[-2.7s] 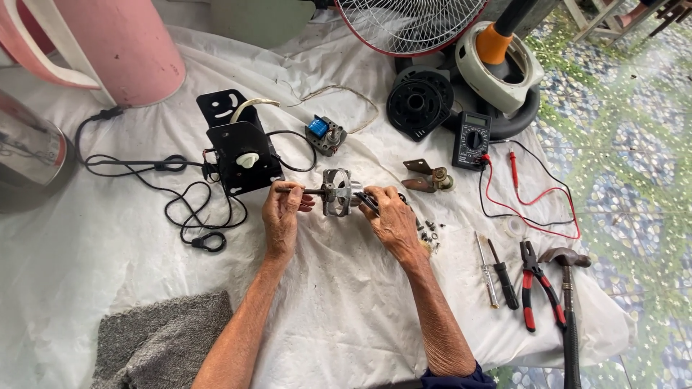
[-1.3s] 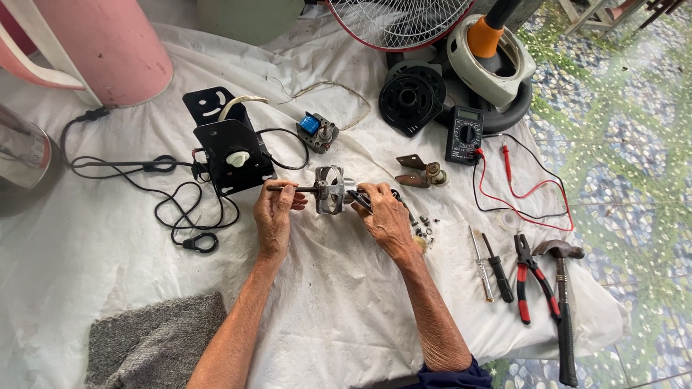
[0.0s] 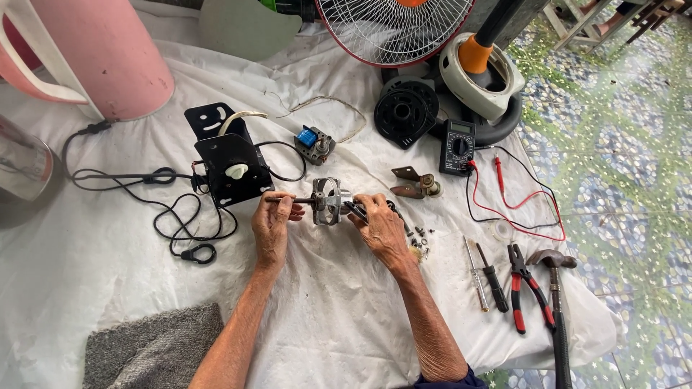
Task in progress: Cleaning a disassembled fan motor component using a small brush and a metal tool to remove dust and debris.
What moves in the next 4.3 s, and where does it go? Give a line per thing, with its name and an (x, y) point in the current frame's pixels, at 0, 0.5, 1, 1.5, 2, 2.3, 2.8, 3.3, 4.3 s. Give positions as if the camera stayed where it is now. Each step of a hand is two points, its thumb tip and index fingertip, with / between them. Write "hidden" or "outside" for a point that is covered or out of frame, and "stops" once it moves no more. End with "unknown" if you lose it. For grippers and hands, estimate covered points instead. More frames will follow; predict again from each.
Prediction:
small paintbrush with gray-green handle: (359, 213) (358, 213) (358, 212) (360, 210) (364, 208) (367, 206) (363, 208) (362, 209) (371, 205)
right hand: (350, 216)/(355, 199) (350, 217)/(354, 200) (350, 217)/(354, 200) (358, 212)/(353, 200) (358, 206)/(360, 205) (357, 205)/(361, 202) (354, 211)/(358, 207) (354, 212)/(358, 208) (361, 206)/(364, 204)

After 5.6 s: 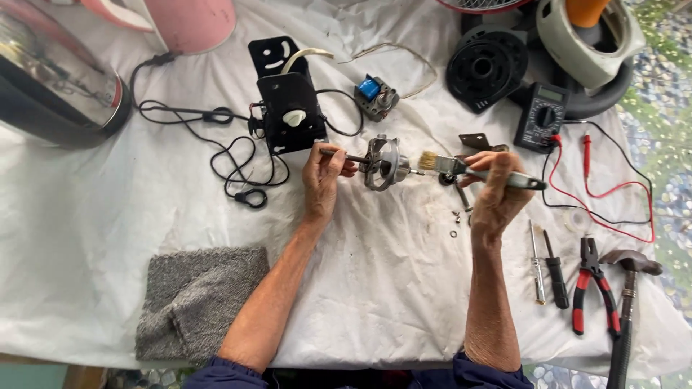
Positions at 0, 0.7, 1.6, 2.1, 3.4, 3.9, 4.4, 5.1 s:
small paintbrush with gray-green handle: (478, 172) (461, 172) (426, 178) (427, 175) (448, 197) (472, 179) (500, 179) (467, 176)
right hand: (509, 152)/(474, 168) (471, 147)/(456, 169) (413, 175)/(412, 170) (410, 177)/(415, 172) (436, 205)/(437, 203) (456, 189)/(464, 181) (483, 186)/(487, 181) (487, 152)/(462, 173)

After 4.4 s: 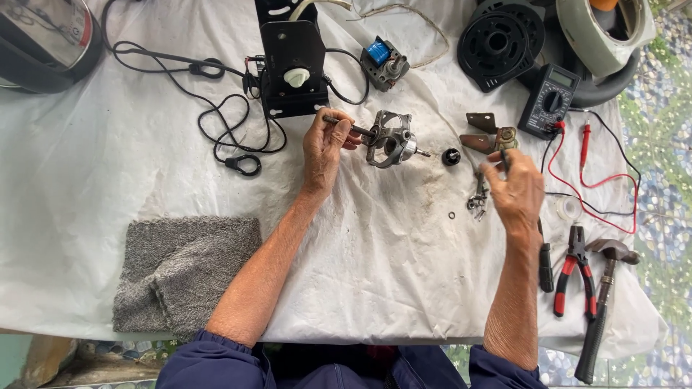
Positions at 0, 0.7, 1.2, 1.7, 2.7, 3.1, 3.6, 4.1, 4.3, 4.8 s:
small paintbrush with gray-green handle: (505, 162) (480, 156) (498, 157) (495, 156) (450, 153) (451, 153) (477, 160) (485, 154) (485, 164) (460, 165)
right hand: (486, 169)/(491, 163) (506, 132)/(474, 152) (547, 142)/(502, 157) (550, 144)/(504, 154) (487, 143)/(455, 153) (493, 141)/(461, 153) (506, 142)/(478, 154) (529, 150)/(495, 156) (534, 151)/(501, 165) (498, 153)/(472, 167)

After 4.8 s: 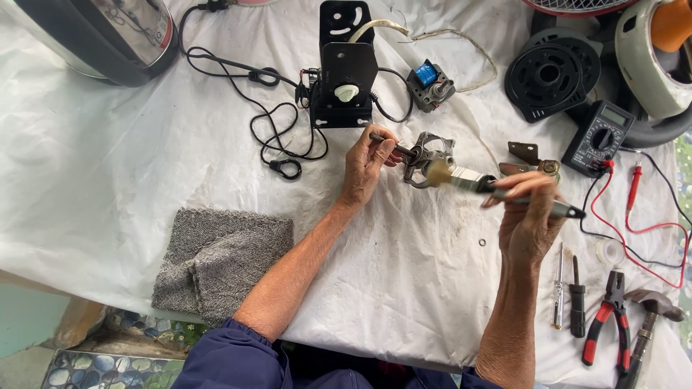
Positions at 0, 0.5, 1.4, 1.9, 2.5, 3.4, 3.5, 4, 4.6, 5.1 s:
small paintbrush with gray-green handle: (502, 191) (487, 189) (513, 190) (517, 191) (467, 179) (472, 178) (493, 181) (509, 198) (514, 198) (525, 186)
right hand: (544, 184)/(513, 195) (525, 191)/(492, 196) (548, 189)/(518, 197) (566, 185)/(520, 195) (458, 177)/(457, 166) (453, 182)/(463, 177) (469, 174)/(474, 176) (551, 189)/(508, 196) (556, 181)/(513, 198) (565, 176)/(526, 183)

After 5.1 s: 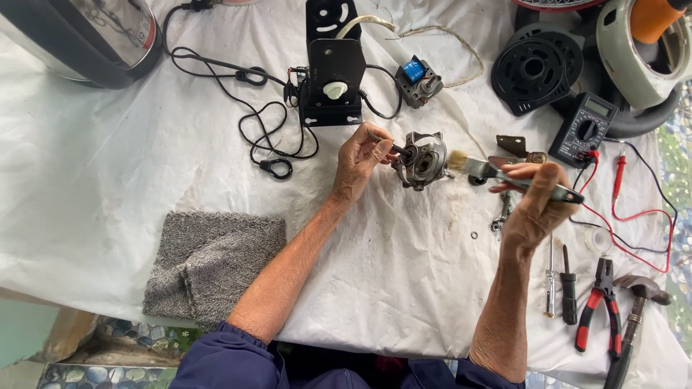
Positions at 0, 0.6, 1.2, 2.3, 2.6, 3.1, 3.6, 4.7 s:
small paintbrush with gray-green handle: (512, 178) (488, 176) (507, 180) (472, 182) (458, 175) (460, 174) (507, 181) (521, 168)
left hand: (390, 142)/(389, 143) (391, 144)/(387, 147) (390, 142)/(387, 144) (390, 142)/(388, 144) (391, 139)/(390, 139) (384, 137)/(386, 137) (385, 135)/(386, 136) (377, 130)/(377, 135)
right hand: (551, 167)/(514, 175) (531, 156)/(499, 172) (541, 165)/(508, 178) (510, 175)/(480, 183) (489, 176)/(461, 180) (492, 168)/(466, 180) (541, 158)/(510, 181) (553, 163)/(523, 171)

